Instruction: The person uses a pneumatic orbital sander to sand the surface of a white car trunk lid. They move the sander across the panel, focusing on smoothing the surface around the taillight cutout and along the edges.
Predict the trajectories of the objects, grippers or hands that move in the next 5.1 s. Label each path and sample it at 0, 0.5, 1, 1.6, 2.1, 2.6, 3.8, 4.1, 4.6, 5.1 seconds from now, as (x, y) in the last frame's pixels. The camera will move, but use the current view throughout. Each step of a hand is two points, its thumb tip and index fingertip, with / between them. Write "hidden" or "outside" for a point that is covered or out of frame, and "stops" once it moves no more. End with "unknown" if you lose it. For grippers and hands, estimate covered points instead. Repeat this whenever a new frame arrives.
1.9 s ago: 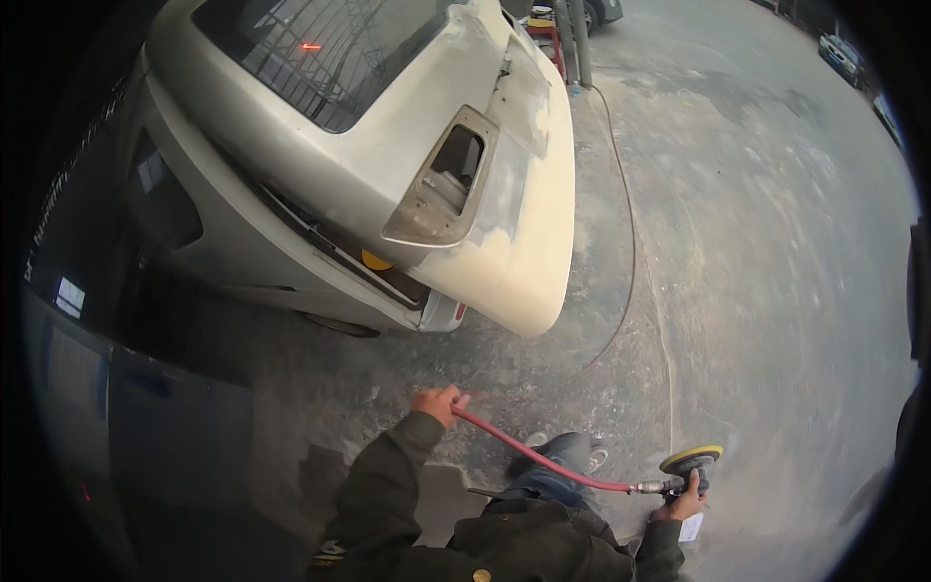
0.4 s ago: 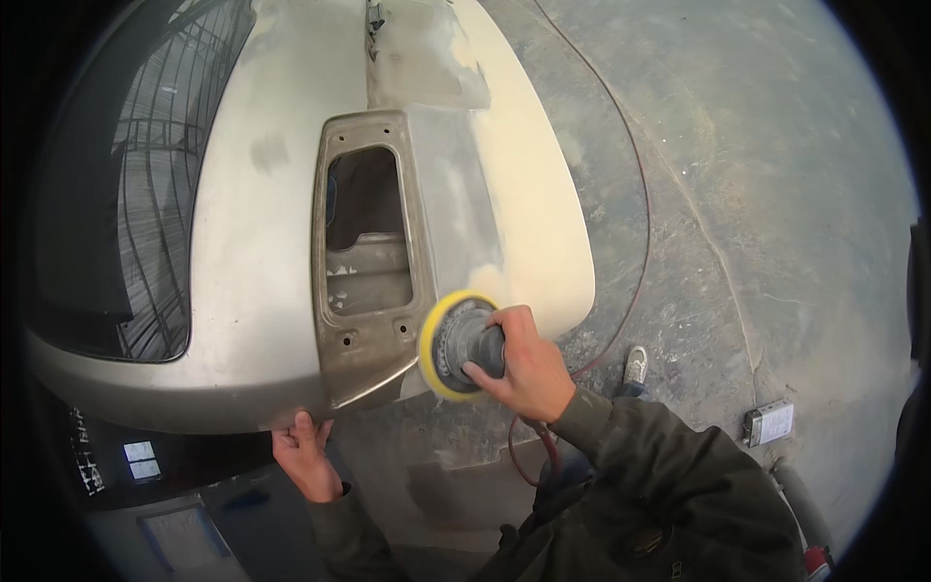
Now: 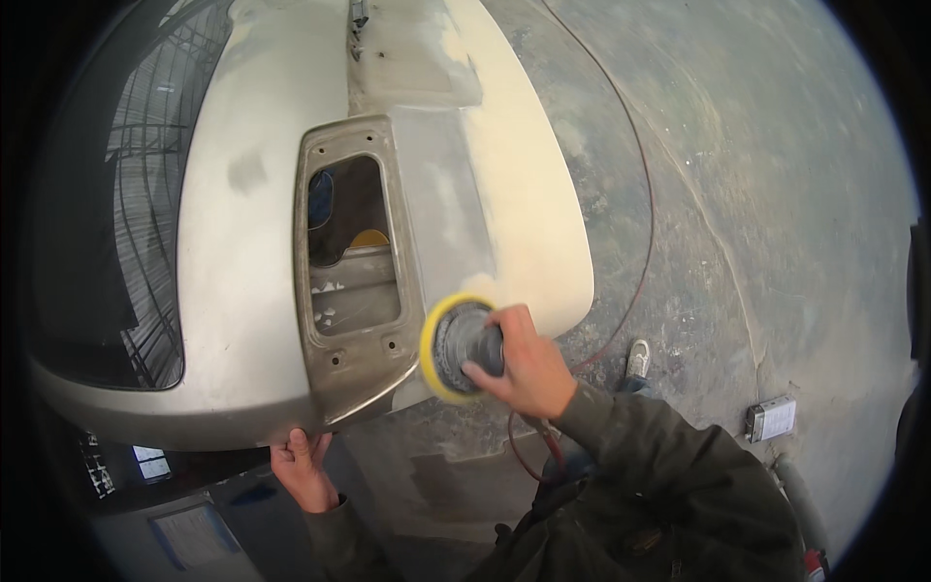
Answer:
pneumatic orbital sander with yellow pad: (468, 346) (503, 325) (502, 349) (511, 360) (478, 373) (440, 382) (472, 321) (465, 390) (425, 408) (406, 412)
red air hose: (519, 460) (528, 436) (536, 438) (530, 450) (525, 473) (559, 418) (524, 466) (552, 403) (526, 435) (523, 434)
white car trunk lid: (342, 204) (337, 205) (333, 209) (336, 201) (342, 192) (337, 193) (334, 191) (341, 188) stops
left hand: (289, 429)/(293, 416) (286, 433)/(290, 422) (283, 436)/(287, 425) (281, 431)/(286, 418) (284, 417)/(288, 407) (284, 416)/(287, 406) (283, 416)/(284, 406) (287, 414)/(286, 400) (288, 412)/(291, 397) (227, 423)/(240, 393)
right hand: (479, 367)/(499, 320) (499, 348)/(519, 308) (501, 364)/(524, 323) (508, 376)/(531, 339) (475, 392)/(502, 354) (446, 403)/(476, 372) (476, 332)/(509, 295) (458, 407)/(491, 383) (417, 428)/(446, 409) (398, 434)/(426, 416)

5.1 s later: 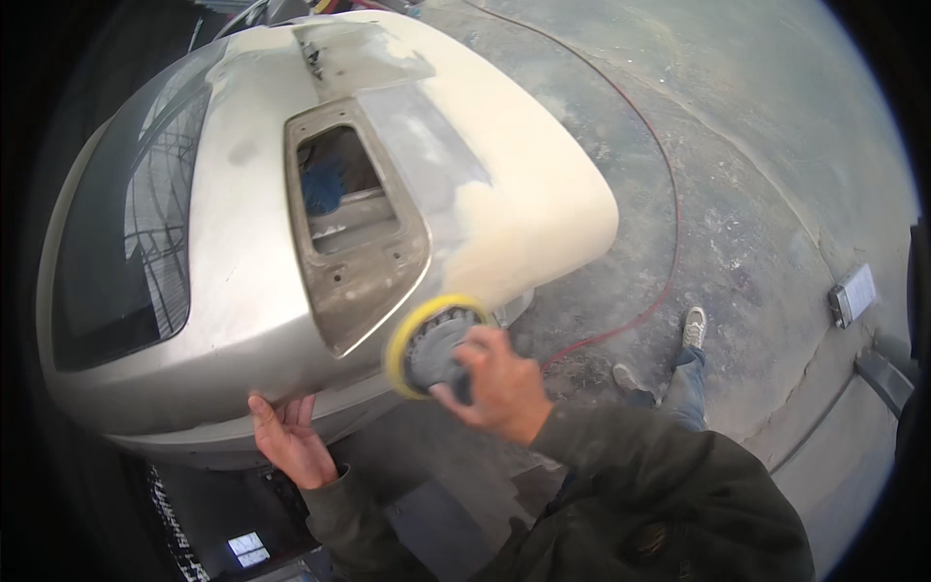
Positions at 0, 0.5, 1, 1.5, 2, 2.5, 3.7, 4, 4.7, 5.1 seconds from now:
pneumatic orbital sander with yellow pad: (442, 352) (507, 306) (541, 264) (537, 288) (515, 239) (454, 330) (390, 367) (528, 303) (537, 298) (444, 347)
red air hose: (585, 342) (620, 322) (591, 391) (592, 388) (616, 353) (585, 346) (539, 417) (590, 389) (547, 426) (560, 415)
left hand: (248, 403)/(267, 378) (241, 411)/(260, 380) (241, 412)/(259, 383) (237, 417)/(253, 389) (236, 420)/(249, 394) (233, 406)/(249, 375) (227, 385)/(245, 351) (225, 383)/(240, 345) stops
right hand: (442, 387)/(463, 346) (497, 333)/(526, 299) (527, 284)/(556, 251) (527, 312)/(555, 279) (521, 251)/(544, 215) (460, 359)/(490, 321) (394, 392)/(413, 374) (511, 320)/(546, 305) (525, 311)/(557, 292) (439, 367)/(471, 346)

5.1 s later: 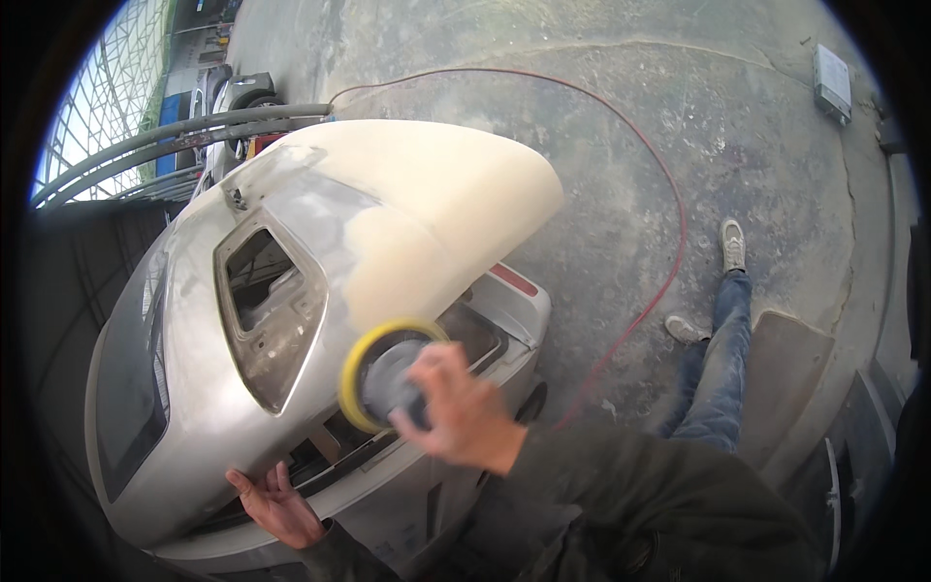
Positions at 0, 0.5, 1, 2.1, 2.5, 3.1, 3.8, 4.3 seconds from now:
pneumatic orbital sander with yellow pad: (396, 378) (377, 401) (485, 322) (431, 283) (383, 277) (389, 238) (605, 231) (625, 214)
red air hose: (579, 400) (556, 406) (613, 336) (567, 209) (525, 169) (548, 239) (624, 300) (606, 317)
white car trunk lid: (256, 258) (257, 259) (253, 262) (267, 270) (273, 279) (277, 282) (268, 284) (267, 273)
left hand: (223, 481)/(236, 450) (224, 483)/(237, 452) (232, 478)/(246, 451) (261, 504)/(276, 479) (267, 515)/(280, 487) (265, 515)/(288, 495) (260, 514)/(274, 492) (256, 503)/(270, 479)
right hand: (407, 404)/(420, 365) (392, 431)/(401, 398) (487, 350)/(512, 308) (437, 306)/(441, 249) (396, 302)/(396, 246) (393, 241)/(399, 198) (618, 252)/(625, 206) (630, 233)/(652, 195)

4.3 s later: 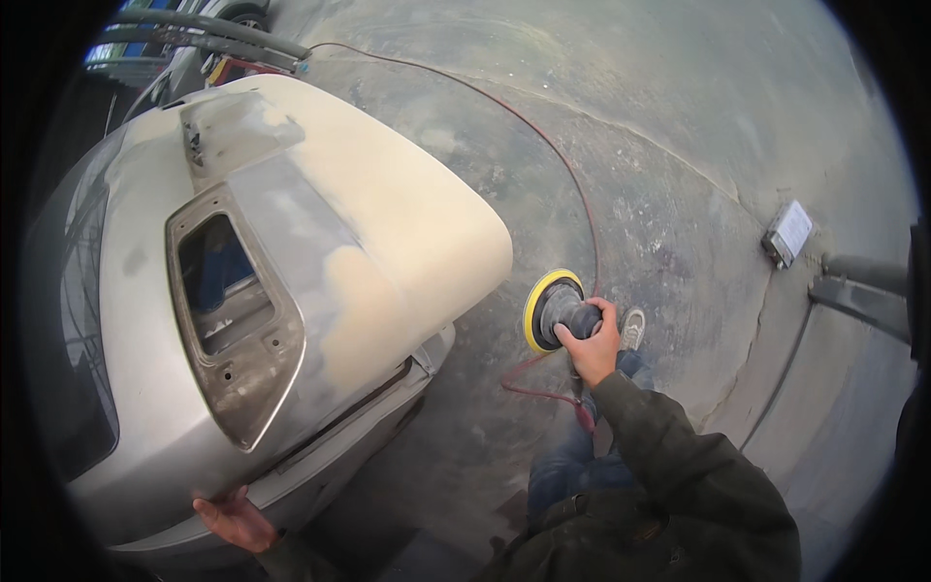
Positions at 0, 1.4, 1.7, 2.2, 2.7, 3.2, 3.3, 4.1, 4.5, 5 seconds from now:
pneumatic orbital sander with yellow pad: (560, 311) (508, 293) (511, 288) (510, 278) (470, 301) (456, 336) (449, 341) (484, 309) (504, 313) (453, 352)
red air hose: (519, 388) (483, 388) (487, 383) (499, 380) (535, 351) (525, 356) (522, 358) (483, 390) (459, 420) (432, 512)
white car trunk lid: (212, 259) (190, 258) (186, 246) (189, 241) (185, 233) (166, 241) (169, 241) (172, 249) (178, 245) (191, 252)
left hand: (190, 507)/(198, 480) (183, 522)/(157, 500) (177, 525)/(146, 499) (167, 512)/(147, 493) (171, 507)/(141, 491) (161, 524)/(138, 506) (160, 525)/(138, 506) (166, 518)/(137, 503) (169, 522)/(142, 499) (177, 507)/(169, 474)
right hand: (559, 329)/(588, 304) (499, 302)/(532, 291) (499, 302)/(532, 291) (503, 287)/(533, 276) (464, 317)/(498, 293) (446, 358)/(479, 334) (442, 360)/(476, 336) (475, 324)/(507, 308) (520, 300)/(508, 304) (475, 339)/(456, 339)

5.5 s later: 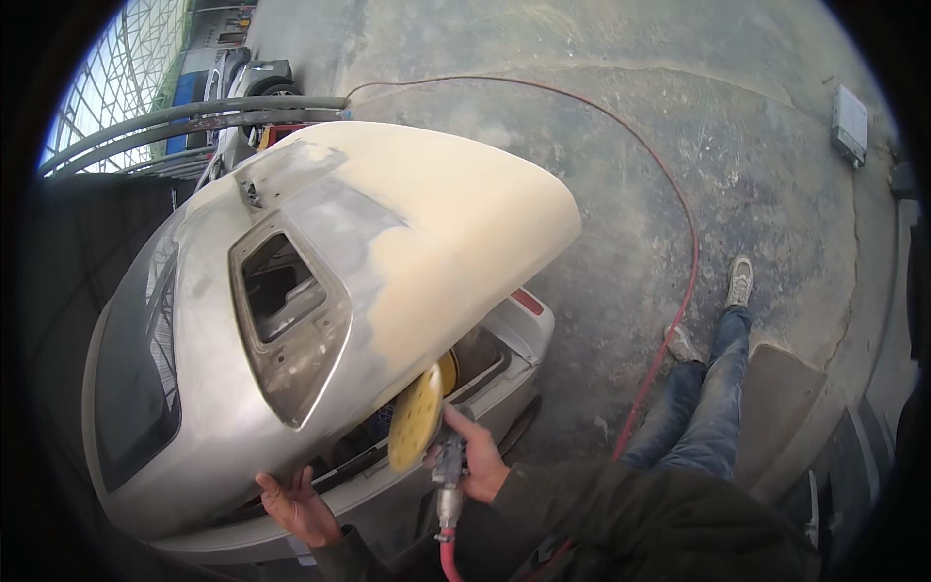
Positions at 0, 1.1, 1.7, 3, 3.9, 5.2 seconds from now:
pneumatic orbital sander with yellow pad: (431, 431) (637, 321) (457, 366) (538, 370) (725, 181) (516, 244)
red air hose: (545, 563) (554, 407) (556, 411) (570, 448) (648, 359) (658, 305)
white car trunk lid: (272, 268) (283, 261) (271, 269) (276, 263) (310, 264) (310, 264)
left hand: (255, 484)/(268, 460) (367, 389)/(390, 389) (253, 471)/(279, 468) (265, 459)/(287, 459) (487, 279)/(450, 242) (668, 127)/(644, 145)
right hand: (445, 407)/(434, 414) (641, 339)/(673, 287) (456, 389)/(476, 354) (542, 385)/(559, 349) (733, 203)/(739, 149) (570, 224)/(497, 223)

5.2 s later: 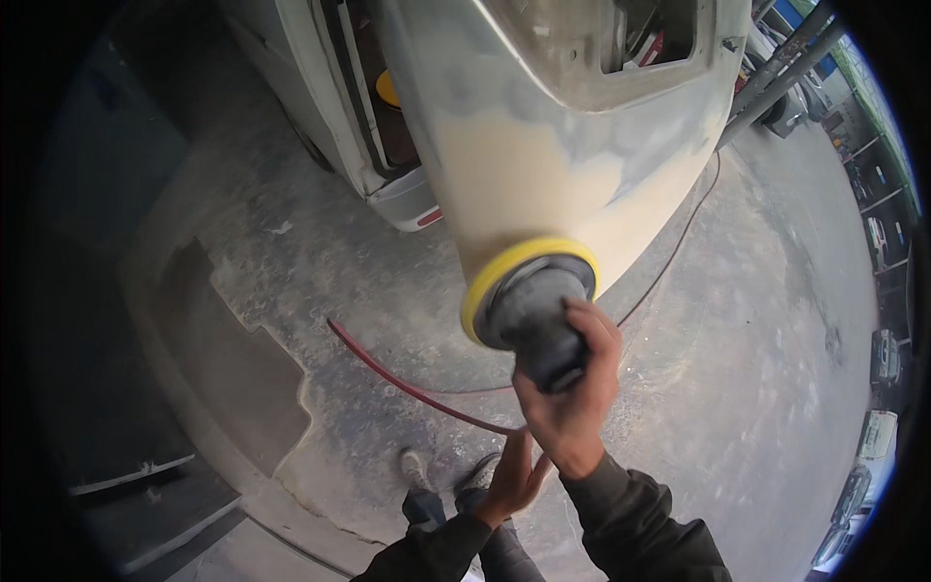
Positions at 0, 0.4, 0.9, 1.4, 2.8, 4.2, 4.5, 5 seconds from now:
pneumatic orbital sander with yellow pad: (538, 310) (487, 187) (518, 430) (529, 387) (486, 284) (482, 296) (473, 274) (477, 281)
red air hose: (410, 390) (411, 363) (388, 428) (373, 395) (428, 295) (421, 297) (472, 363) (469, 371)
left hand: (546, 451)/(541, 422) (563, 376)/(553, 362) (464, 525)/(458, 520) (396, 455)/(394, 446) (367, 342)/(377, 308) (326, 390)/(339, 359) (308, 398)/(322, 369) (293, 391)/(309, 362)
right hand: (526, 363)/(570, 315) (483, 281)/(475, 206) (505, 448)/(544, 430) (512, 404)/(557, 398) (456, 287)/(499, 300) (452, 293)/(493, 316) (440, 279)/(482, 302) (442, 280)/(482, 303)

